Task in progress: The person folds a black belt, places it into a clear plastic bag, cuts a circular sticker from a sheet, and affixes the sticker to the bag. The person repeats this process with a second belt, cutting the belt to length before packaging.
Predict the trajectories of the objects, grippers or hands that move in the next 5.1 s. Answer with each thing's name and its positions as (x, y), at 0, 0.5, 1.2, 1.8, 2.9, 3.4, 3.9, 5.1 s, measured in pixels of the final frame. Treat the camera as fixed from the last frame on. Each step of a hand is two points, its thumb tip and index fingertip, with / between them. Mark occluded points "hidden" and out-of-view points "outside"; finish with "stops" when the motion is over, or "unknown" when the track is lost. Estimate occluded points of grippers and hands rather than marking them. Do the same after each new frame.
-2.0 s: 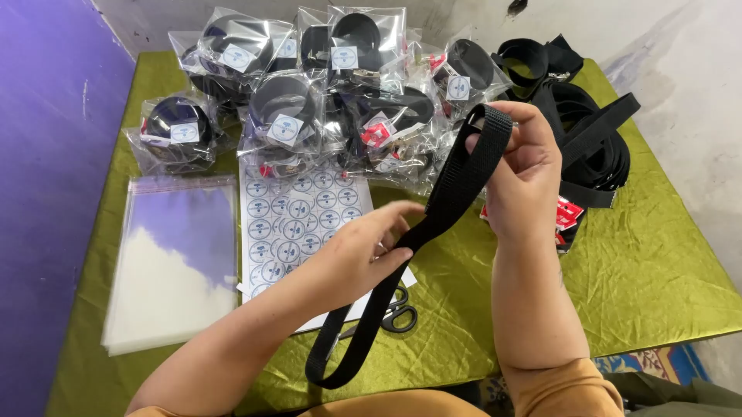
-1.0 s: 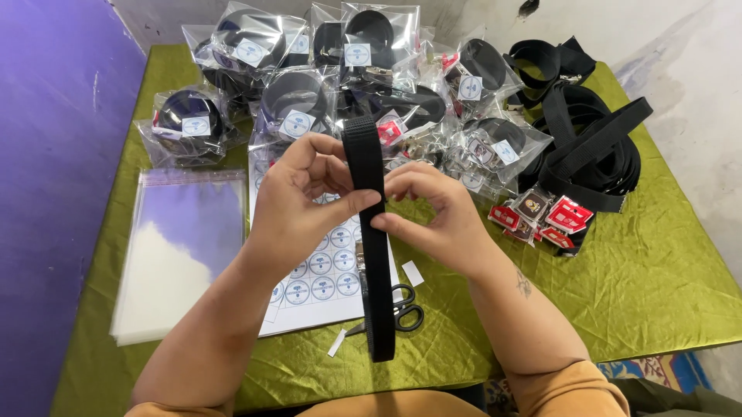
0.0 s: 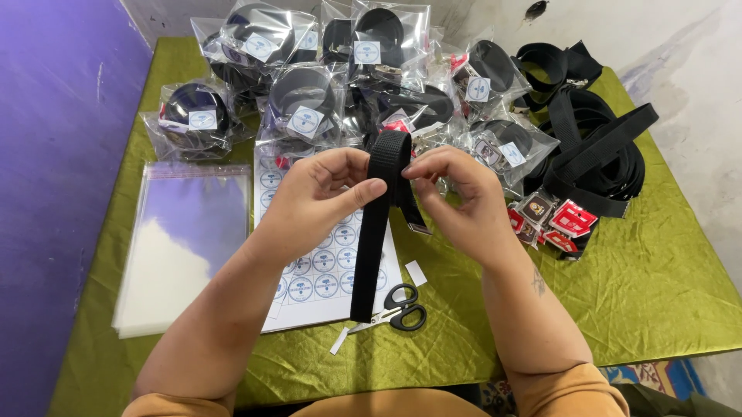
black webbing belt with metal buckle: (381, 197) (380, 207) (433, 164) (554, 273) (408, 184) (420, 143) (386, 176) (375, 181)
left hand: (388, 182)/(389, 172) (391, 194)/(390, 164) (418, 224)/(410, 233) (387, 184)/(417, 177) (393, 195)/(404, 139) (389, 181)/(373, 131) (334, 152)/(364, 134) (344, 139)/(358, 129)
right hand: (415, 179)/(407, 174) (407, 187)/(414, 202) (452, 164)/(454, 171) (677, 379)/(632, 348) (415, 186)/(397, 176) (412, 185)/(419, 175) (364, 223)/(368, 212) (391, 196)/(385, 150)

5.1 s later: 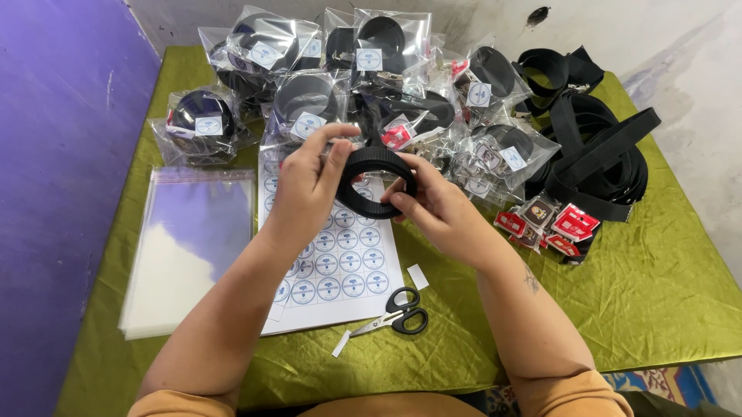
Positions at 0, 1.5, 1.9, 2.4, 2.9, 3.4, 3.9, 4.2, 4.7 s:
black webbing belt with metal buckle: (376, 183) (476, 144) (483, 143) (390, 210) (388, 246) (391, 236) (384, 252) (379, 259) (392, 247)
left hand: (345, 142)/(360, 133) (422, 237)/(424, 230) (346, 158)/(373, 155) (366, 157)/(383, 174) (397, 197)/(389, 181) (378, 246)/(378, 224) (371, 246)/(365, 221) (365, 246)/(364, 229) (371, 242)/(368, 217)
right hand: (392, 198)/(385, 154) (496, 137)/(509, 101) (511, 150)/(523, 106) (392, 200)/(378, 162) (395, 235)/(386, 192) (402, 226)/(398, 205) (393, 243)/(385, 220) (392, 235)/(385, 226) (401, 230)/(390, 217)

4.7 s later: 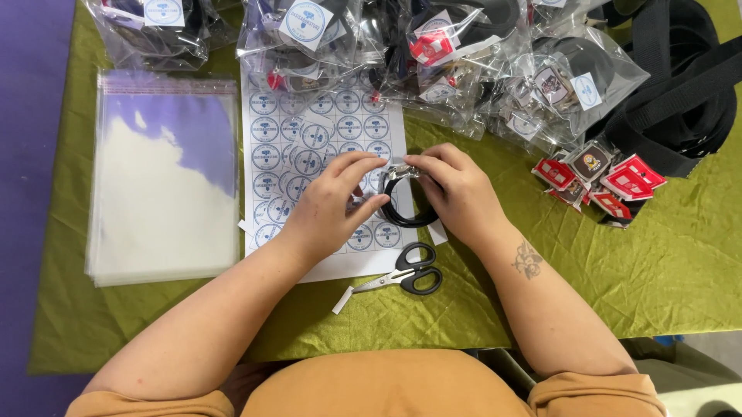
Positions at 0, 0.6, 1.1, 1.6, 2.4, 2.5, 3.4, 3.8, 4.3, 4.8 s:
black webbing belt with metal buckle: (408, 197) (419, 192) (412, 189) (419, 169) (418, 167) (417, 167) (419, 168) (422, 166) (433, 158) (397, 164)
clear plastic bag: hidden hidden hidden hidden (165, 176) (164, 176) (167, 173) (194, 123) (299, 208) (299, 206)
left hand: (384, 192)/(383, 160) (395, 205)/(398, 173) (387, 202)/(393, 170) (338, 169)/(338, 152) (233, 140)/(217, 133) (232, 139)/(218, 134) (194, 129)/(186, 128) (239, 135)/(250, 120) (392, 241)/(377, 211) (378, 180)/(383, 167)
right hand: (421, 175)/(408, 158) (432, 172)/(428, 161) (421, 171)/(420, 162) (414, 185)/(425, 175) (414, 185)/(423, 173) (413, 185)/(424, 173) (414, 184)/(423, 172) (415, 187)/(426, 178) (429, 176)/(441, 173) (422, 186)/(414, 183)

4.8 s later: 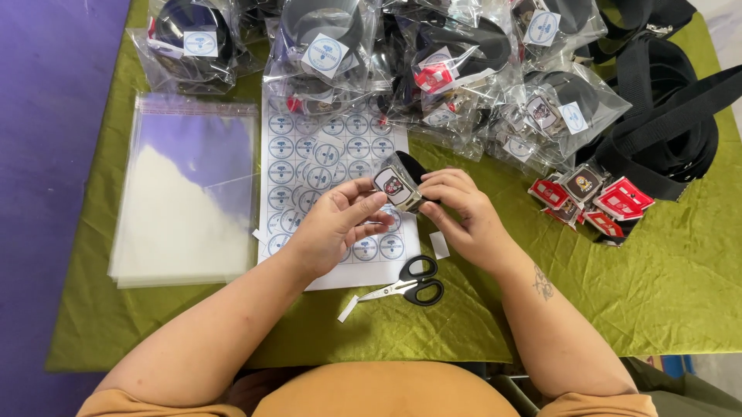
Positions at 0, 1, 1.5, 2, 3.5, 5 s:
black webbing belt with metal buckle: (402, 182) (430, 169) (428, 169) (420, 164) (442, 150) (416, 184)
clear plastic bag: (311, 218) (316, 218) (323, 217) (329, 213) (339, 211) (338, 212)
left hand: (385, 195)/(389, 185) (377, 211)/(357, 172) (376, 198)/(374, 177) (393, 214)/(384, 169) (339, 155)/(347, 142) (361, 192)/(376, 168)
right hand: (424, 202)/(417, 199) (433, 197)/(433, 180) (434, 195)/(435, 182) (431, 196)/(425, 181) (445, 189)/(444, 167) (455, 209)/(436, 199)

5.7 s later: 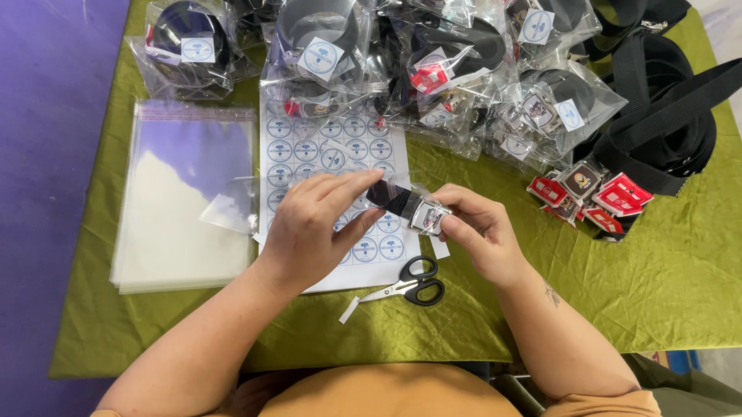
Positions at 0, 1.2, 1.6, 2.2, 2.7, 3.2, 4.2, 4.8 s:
black webbing belt with metal buckle: (406, 205) (401, 208) (442, 171) (404, 185) (400, 183) (401, 180) (388, 178) (392, 179)
clear plastic bag: (319, 211) (328, 193) (384, 168) (363, 167) (352, 171) (357, 167) (355, 163) (356, 160)
left hand: (376, 208)/(382, 171) (392, 225)/(406, 203) (416, 306)/(423, 231) (366, 201)/(350, 158) (377, 198)/(383, 170) (389, 215)/(363, 161) (386, 212)/(385, 189) (379, 213)/(380, 180)
right hand: (444, 219)/(425, 208) (432, 215)/(415, 182) (474, 214)/(465, 178) (411, 234)/(413, 197) (410, 230)/(414, 195) (402, 228)/(414, 188) (405, 219)/(419, 213) (409, 212)/(413, 191)

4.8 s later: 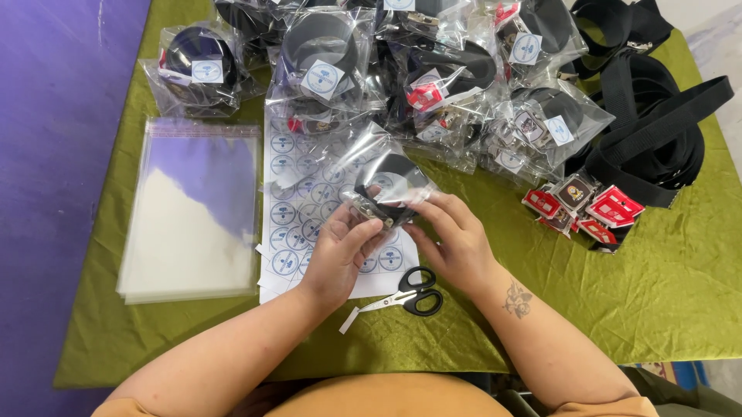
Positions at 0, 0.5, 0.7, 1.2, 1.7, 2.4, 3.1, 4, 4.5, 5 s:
black webbing belt with metal buckle: (391, 191) (396, 195) (396, 196) (395, 199) (393, 200) (391, 201) (380, 202) (384, 198) (387, 193) (412, 179)
clear plastic bag: (356, 174) (357, 184) (361, 182) (362, 184) (364, 193) (366, 192) (340, 193) (346, 181) (359, 173) (383, 128)
left hand: (378, 224)/(380, 192) (413, 245)/(406, 211) (348, 215)/(357, 185) (366, 220)/(364, 192) (386, 228)/(388, 201) (342, 206)/(345, 175) (361, 221)/(360, 201) (395, 235)/(377, 192) (418, 263)/(383, 194) (398, 227)/(369, 193)
right hand: (407, 223)/(411, 202) (394, 228)/(392, 221) (399, 229)/(395, 220) (397, 232)/(393, 225) (389, 240)/(389, 232) (393, 241)/(391, 232) (384, 239)/(379, 229) (388, 239)/(383, 225) (410, 228)/(400, 217) (446, 207)/(441, 199)

